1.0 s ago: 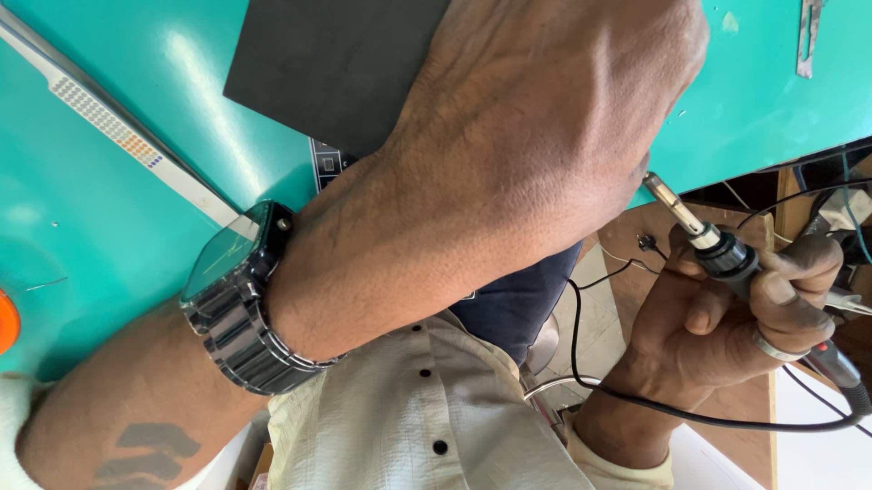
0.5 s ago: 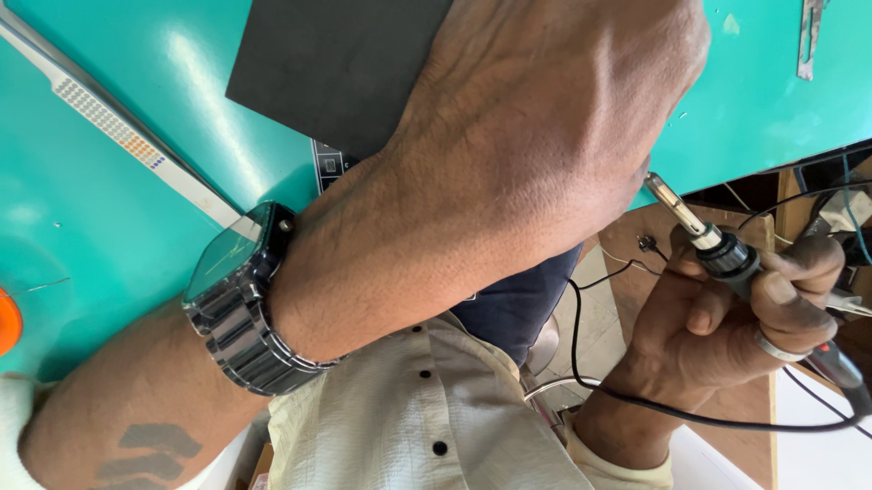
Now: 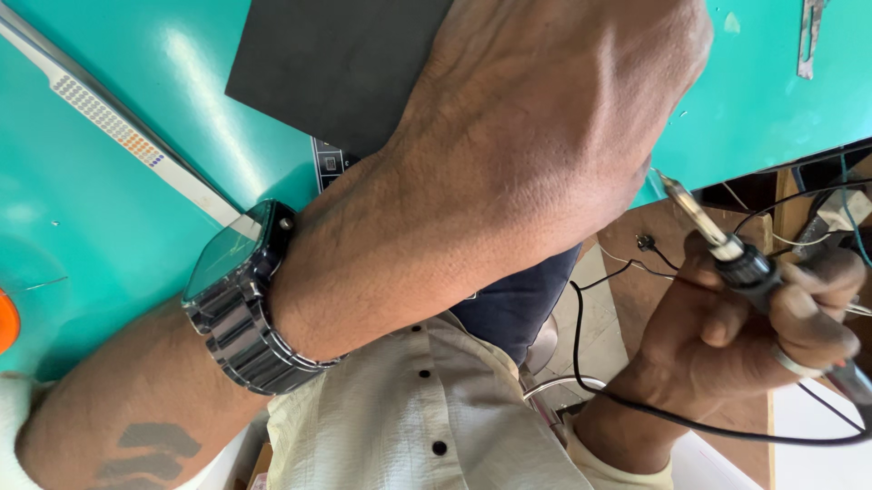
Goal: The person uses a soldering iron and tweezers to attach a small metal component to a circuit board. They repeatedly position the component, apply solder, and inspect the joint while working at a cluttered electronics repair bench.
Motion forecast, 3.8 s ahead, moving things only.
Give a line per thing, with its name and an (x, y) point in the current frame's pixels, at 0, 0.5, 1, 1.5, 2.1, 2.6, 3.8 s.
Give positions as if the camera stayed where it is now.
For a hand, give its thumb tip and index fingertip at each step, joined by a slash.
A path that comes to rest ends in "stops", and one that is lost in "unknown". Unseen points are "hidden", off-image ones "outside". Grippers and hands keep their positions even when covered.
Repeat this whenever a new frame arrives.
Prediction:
corded soldering iron: (753, 276) (758, 263) (734, 278) (720, 258) (716, 260) (720, 260) (727, 264)
left hand: (656, 73)/(637, 83) (641, 85)/(614, 107) (629, 98)/(605, 122) (646, 102)/(626, 107) (639, 105)/(625, 105) (638, 109)/(619, 107) (647, 79)/(620, 94)
right hand: (831, 305)/(780, 314) (808, 287)/(785, 282) (780, 299)/(761, 304) (762, 271)/(739, 276) (762, 270)/(740, 276) (767, 271)/(748, 275) (785, 273)/(760, 288)

